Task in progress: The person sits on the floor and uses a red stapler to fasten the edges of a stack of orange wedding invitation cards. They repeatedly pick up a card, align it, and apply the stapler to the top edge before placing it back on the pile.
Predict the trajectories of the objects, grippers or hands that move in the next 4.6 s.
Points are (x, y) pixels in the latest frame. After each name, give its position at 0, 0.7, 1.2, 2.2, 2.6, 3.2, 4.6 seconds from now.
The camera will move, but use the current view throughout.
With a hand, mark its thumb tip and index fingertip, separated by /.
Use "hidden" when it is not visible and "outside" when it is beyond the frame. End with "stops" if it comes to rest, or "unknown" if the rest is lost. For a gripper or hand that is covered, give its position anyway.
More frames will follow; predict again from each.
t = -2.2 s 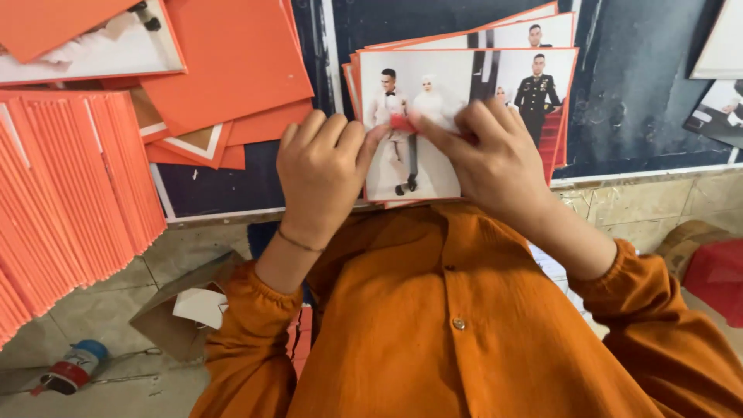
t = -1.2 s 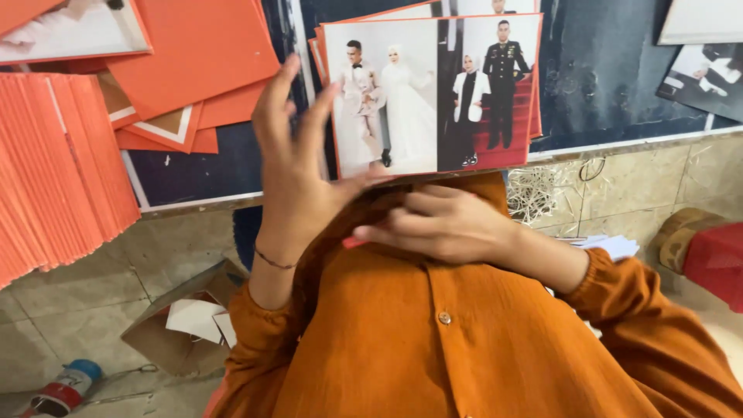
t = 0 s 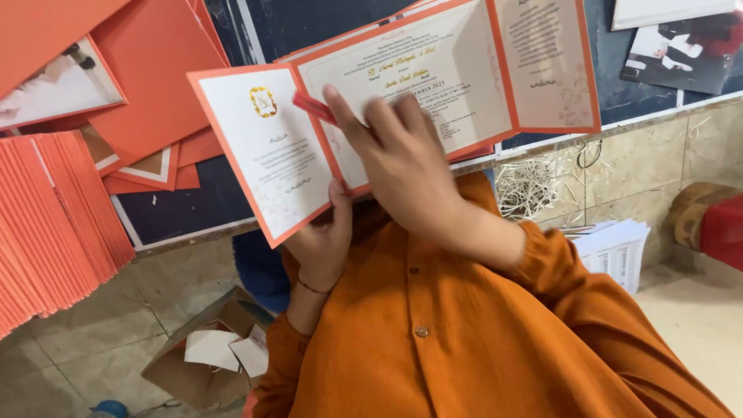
red stick-shaped tool: (313, 107) (449, 129) (622, 35) (607, 31) outside (445, 216) (703, 175)
orange gatefold wedding invitation: (401, 99) (402, 101) (429, 89) (406, 89) (406, 89) hidden hidden
orange backing board with brown centre: hidden hidden outside outside (424, 38) (388, 95) (388, 95)
folded wedding photo insert: (668, 12) (668, 12) (668, 12) outside outside (469, 36) (84, 36)
left hand: (336, 184)/(287, 166) (332, 181)/(277, 167) (336, 26)/(322, 38) outside outside (452, 108)/(417, 154) (10, 116)/outside
right hand: (369, 130)/(339, 94) (457, 167)/(450, 146) (640, 70)/(601, 93) (624, 17)/(638, 3) outside (465, 175)/(463, 167) (681, 209)/(694, 173)

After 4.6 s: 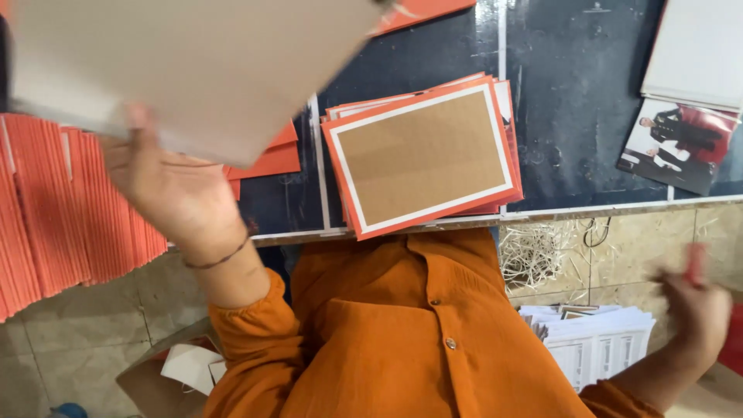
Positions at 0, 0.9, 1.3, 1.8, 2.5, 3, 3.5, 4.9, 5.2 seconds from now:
red stick-shaped tool: (695, 265) (545, 245) (640, 270) (606, 286) (645, 219) (656, 183) (525, 159) (514, 145) (516, 142)
orange backing board with brown centre: (423, 158) (423, 158) (423, 158) (423, 158) (425, 129) (418, 95) stops
folded wedding photo insert: (197, 70) (201, 39) (160, 170) (503, 197) (581, 317) (461, 136) (428, 116) (425, 103) (425, 105)
left hand: (145, 117)/(113, 83) (162, 69)/(167, 29) (288, 76)/(312, 75) (397, 153)/(404, 128) (452, 184)/(461, 135) (358, 175)/(352, 172) (343, 167)/(336, 186) (343, 153)/(336, 176) (349, 148)/(340, 172)
right hand: (675, 294)/(688, 261) (538, 257)/(535, 252) (613, 286)/(630, 269) (607, 217)/(594, 197) (688, 277)/(666, 252) (570, 156)/(602, 124) (505, 140)/(516, 113) (498, 128)/(502, 105) (500, 126)/(504, 103)

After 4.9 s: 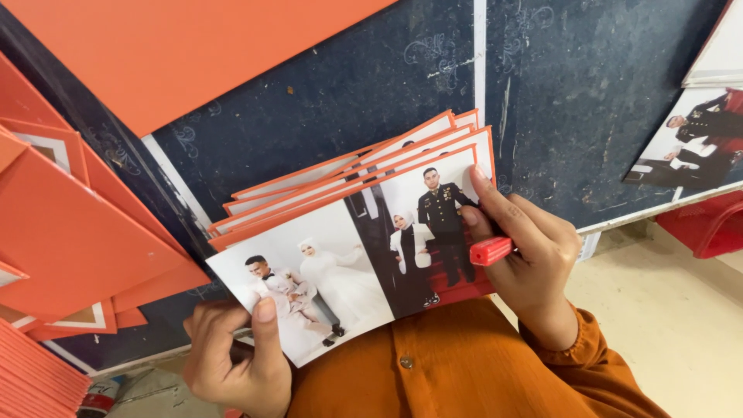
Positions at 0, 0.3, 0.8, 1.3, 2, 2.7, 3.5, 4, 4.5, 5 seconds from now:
red stick-shaped tool: (492, 250) (495, 245) (510, 231) (506, 227) (482, 230) (480, 221) (476, 207) (453, 203) (568, 209) (570, 245)
folded wedding photo insert: (362, 258) (367, 257) (372, 255) (370, 257) (374, 251) (376, 253) (378, 259) (374, 255) (373, 255) (377, 262)
left hand: (263, 296)/(264, 317) (269, 291)/(268, 314) (266, 289)/(269, 312) (261, 285)/(266, 311) (284, 274)/(271, 304) (289, 273)/(276, 307) (289, 278)/(271, 324) (291, 274)/(270, 323) (284, 266)/(270, 299) (291, 273)/(269, 311)
right hand: (471, 210)/(476, 177) (473, 207)/(479, 175) (476, 199)/(486, 171) (474, 197)/(483, 169) (485, 197)/(477, 166) (497, 212)/(475, 162) (496, 207)/(471, 160) (473, 205)/(475, 160) (500, 237)/(496, 190) (500, 270)/(504, 235)

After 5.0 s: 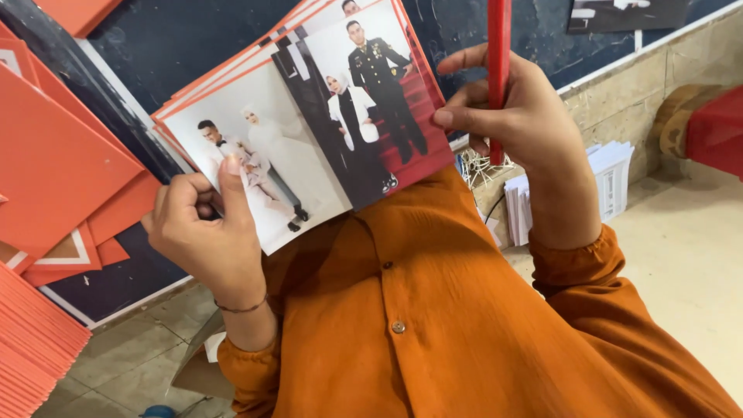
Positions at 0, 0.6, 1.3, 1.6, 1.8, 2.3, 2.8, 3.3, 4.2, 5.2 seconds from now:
red stick-shaped tool: (498, 70) (464, 77) (350, 190) (404, 92) (418, 81) (481, 74) (510, 92) (426, 70) (404, 68) (402, 71)
folded wedding photo insert: (311, 134) (315, 134) (278, 153) (320, 153) (311, 150) (334, 170) (334, 166) (309, 138) (304, 125) (309, 126)
left hand: (231, 158)/(222, 208) (232, 154)/(219, 207) (233, 164)/(233, 213) (272, 195)/(275, 219) (234, 195)/(251, 215) (194, 207)/(220, 216) (226, 239)/(234, 254) (209, 197)/(222, 222) (205, 181)/(221, 208) (213, 180)/(230, 210)
right hand: (437, 119)/(436, 88) (431, 130)/(450, 133) (352, 176)/(380, 173) (390, 148)/(393, 90) (405, 137)/(394, 83) (451, 138)/(431, 100) (449, 108)/(469, 100) (403, 71)/(400, 20) (404, 55)/(386, 13) (420, 61)/(384, 13)

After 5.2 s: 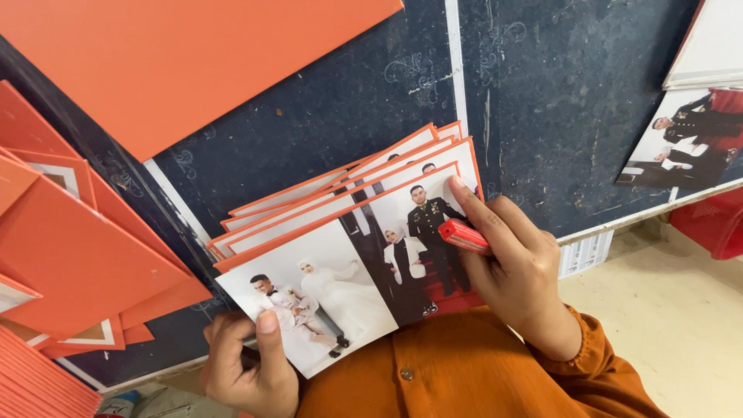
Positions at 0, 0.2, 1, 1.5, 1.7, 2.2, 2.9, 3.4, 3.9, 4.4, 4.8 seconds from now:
red stick-shaped tool: (464, 237) (466, 237) (485, 220) (478, 220) (467, 223) (454, 218) (531, 251) (512, 224) (469, 256) (476, 259) (450, 256)
folded wedding photo insert: (366, 273) (368, 272) (365, 276) (368, 274) (368, 273) (367, 273) (361, 272) (357, 262) (359, 277) (372, 293) (368, 272)
left hand: (264, 313)/(273, 333) (267, 310)/(274, 327) (258, 309)/(272, 327) (263, 303)/(272, 324) (265, 301)/(273, 317) (270, 298)/(274, 328) (261, 285)/(262, 318) (261, 282)/(257, 318) (267, 299)/(243, 335) (269, 332)/(250, 328) (271, 308)/(250, 334)
right hand: (481, 225)/(458, 185) (482, 226)/(460, 186) (458, 211)/(462, 177) (458, 212)/(462, 177) (466, 214)/(456, 182) (474, 219)/(453, 183) (476, 261)/(477, 235) (467, 257)/(487, 263) (461, 267)/(463, 246) (471, 251)/(457, 236) (476, 257)/(451, 245)

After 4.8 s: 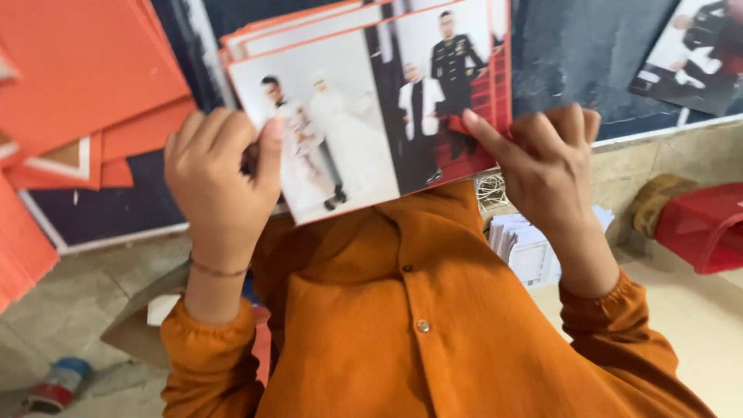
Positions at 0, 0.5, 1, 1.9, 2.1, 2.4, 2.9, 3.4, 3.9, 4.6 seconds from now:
red stick-shaped tool: (464, 124) (434, 122) (211, 57) (442, 95) (419, 94) (723, 88) (261, 78) (338, 134) (681, 140) (574, 46)
orange backing board with brown centre: (374, 110) (374, 110) (386, 111) (375, 106) (375, 110) (384, 105) (383, 104) (389, 101) (385, 97) (382, 91)
folded wedding photo insert: (381, 114) (386, 112) (395, 109) (376, 107) (373, 115) (384, 103) (377, 102) (389, 100) stops
left hand: (275, 123)/(244, 166) (268, 155)/(256, 165) (318, 217)/(267, 194) (380, 215)/(350, 204) (290, 206)/(250, 199) (297, 209)/(264, 184) (302, 200)/(273, 177) (300, 198)/(267, 179) (310, 206)/(261, 157) outside
right hand: (491, 127)/(467, 107) (468, 121)/(438, 104) (284, 56)/(212, 55) (384, 170)/(471, 72) (393, 153)/(453, 79) (668, 109)/(700, 95) (316, 119)/(278, 70) (396, 165)/(366, 130) (655, 162)/(629, 159) (570, 68)/(580, 92)

